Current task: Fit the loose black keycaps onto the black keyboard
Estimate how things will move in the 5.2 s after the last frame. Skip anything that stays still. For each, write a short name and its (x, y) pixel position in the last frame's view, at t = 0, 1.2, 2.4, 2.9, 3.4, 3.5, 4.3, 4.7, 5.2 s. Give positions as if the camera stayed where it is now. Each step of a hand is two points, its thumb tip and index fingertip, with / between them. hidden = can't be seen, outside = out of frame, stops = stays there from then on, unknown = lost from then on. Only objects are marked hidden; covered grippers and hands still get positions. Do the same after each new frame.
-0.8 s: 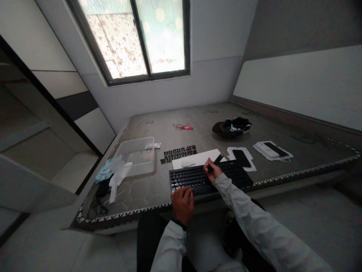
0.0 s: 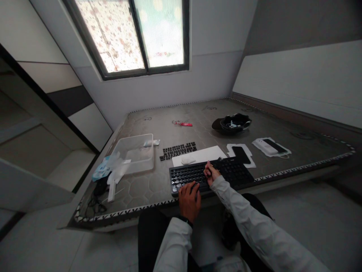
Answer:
black pen-like keycap tool: (217, 162) (209, 162) (205, 172) (211, 179) (211, 174) (210, 173) (207, 170) (212, 165) (200, 176)
left hand: (198, 192)/(200, 185) (197, 192)/(199, 185) (200, 186)/(200, 179) (199, 184)/(202, 181) (198, 183)/(201, 180) (197, 182)/(200, 180) (194, 184)/(197, 180) (195, 182)/(195, 181) (193, 184)/(190, 182)
right hand: (207, 160)/(207, 168) (201, 161)/(201, 168) (198, 168)/(201, 177) (201, 175)/(205, 182) unknown

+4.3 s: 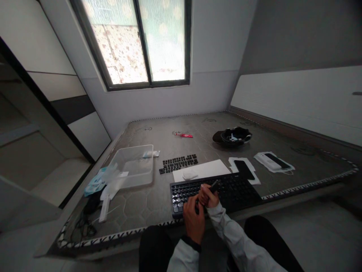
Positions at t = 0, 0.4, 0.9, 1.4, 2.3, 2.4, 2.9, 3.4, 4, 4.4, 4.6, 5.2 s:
black pen-like keycap tool: (213, 187) (218, 182) (205, 194) (205, 198) (207, 197) (207, 197) (207, 195) (206, 195) (207, 195) (208, 198) (208, 196) (208, 190)
small black keycap: hidden hidden (196, 201) (195, 205) (196, 201) (196, 201) (196, 201) (196, 201) (196, 200) (197, 201) (198, 201) (200, 192)
left hand: (198, 203)/(201, 199) (200, 201)/(200, 200) (198, 204)/(194, 201) (199, 207)/(194, 203) (196, 205)/(195, 197) (196, 205)/(196, 197) (197, 205)/(198, 198) (196, 205)/(196, 197) (195, 204)/(196, 197) (196, 205)/(195, 197) (197, 205)/(197, 198) (192, 201)/(190, 193)
right hand: (203, 186)/(207, 196) (209, 180)/(212, 193) (196, 195)/(200, 201) (195, 202)/(196, 203) (198, 201)/(197, 201) (198, 202)/(197, 201) (197, 203)/(199, 201) (198, 203)/(198, 201) (199, 202)/(197, 200) (199, 203)/(197, 202) (199, 203)/(198, 201) (200, 192)/(201, 191)

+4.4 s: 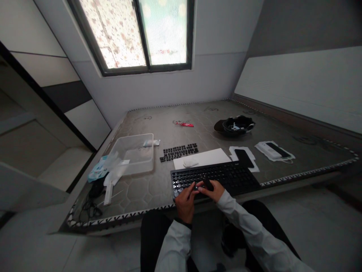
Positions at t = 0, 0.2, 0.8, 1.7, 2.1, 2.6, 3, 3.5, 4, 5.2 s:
black pen-like keycap tool: (207, 184) (207, 183) (208, 177) (184, 149) (182, 151) (182, 151) (183, 152) (183, 152) (183, 152) (216, 146)
small black keycap: (196, 187) (197, 187) (200, 179) (184, 155) (183, 157) (184, 157) (184, 157) (184, 157) (184, 157) hidden
left hand: (195, 190)/(195, 183) (196, 191)/(197, 184) (192, 187)/(190, 179) (168, 177)/(171, 177) (169, 177)/(171, 177) (169, 177)/(171, 177) (169, 177)/(171, 177) (169, 177)/(171, 177) (169, 177)/(171, 177) (173, 187)/(171, 181)
right hand: (198, 189)/(197, 188) (198, 189)/(198, 187) (200, 179)/(201, 178) (185, 155)/(186, 154) (185, 157)/(185, 156) (185, 157)/(185, 156) (185, 157)/(185, 156) (185, 158)/(185, 156) (184, 157)/(184, 155) (207, 147)/(208, 154)

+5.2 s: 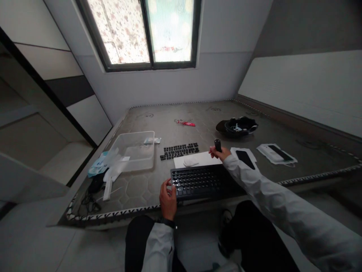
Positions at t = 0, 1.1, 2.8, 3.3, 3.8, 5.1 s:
black pen-like keycap tool: (218, 146) (223, 168) (217, 168) (218, 180) hidden (223, 169)
left hand: (173, 185)/(171, 179) (174, 187)/(172, 183) (207, 190)/(206, 180) (208, 189)/(209, 180) (206, 188)/(209, 182) (202, 182)/(201, 179)
right hand: (209, 147)/(210, 153) (217, 166)/(215, 172) (211, 167)/(211, 175) (209, 174)/(211, 185) unknown

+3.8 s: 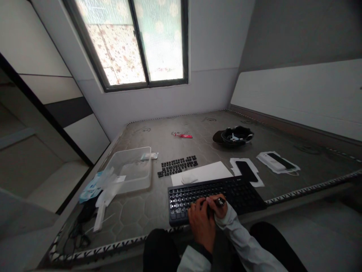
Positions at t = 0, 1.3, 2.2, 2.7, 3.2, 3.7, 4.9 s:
black pen-like keycap tool: hidden (222, 188) (215, 190) (218, 190) (229, 218) (231, 214) (190, 160)
small black keycap: hidden (203, 202) (201, 201) (196, 201) (217, 218) (218, 218) (188, 166)
left hand: (207, 210)/(209, 203) (202, 204)/(201, 200) (197, 204)/(198, 200) (196, 204)/(196, 201) (219, 223)/(216, 216) (222, 228)/(220, 218) (200, 210)/(200, 211)

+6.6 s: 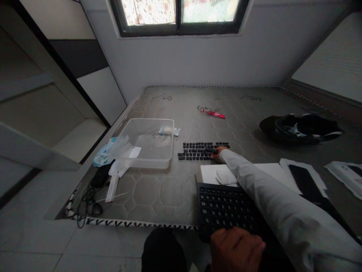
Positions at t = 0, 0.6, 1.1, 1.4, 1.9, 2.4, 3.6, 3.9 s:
black pen-like keycap tool: (211, 150) (211, 150) (217, 139) (245, 145) outside (355, 238) (330, 226) (324, 214)
left hand: (261, 244)/(261, 244) (261, 245)/(260, 244) (262, 246)/(261, 245) (262, 247)/(261, 247) (282, 257)/(285, 255) (286, 251)/(280, 233) stops
right hand: (213, 158)/(213, 156) (212, 157)/(213, 155) (212, 141)/(212, 142) (235, 144)/(235, 149) outside/(361, 228) (336, 225)/(318, 231) (313, 208)/(303, 218) (304, 206)/(295, 214)

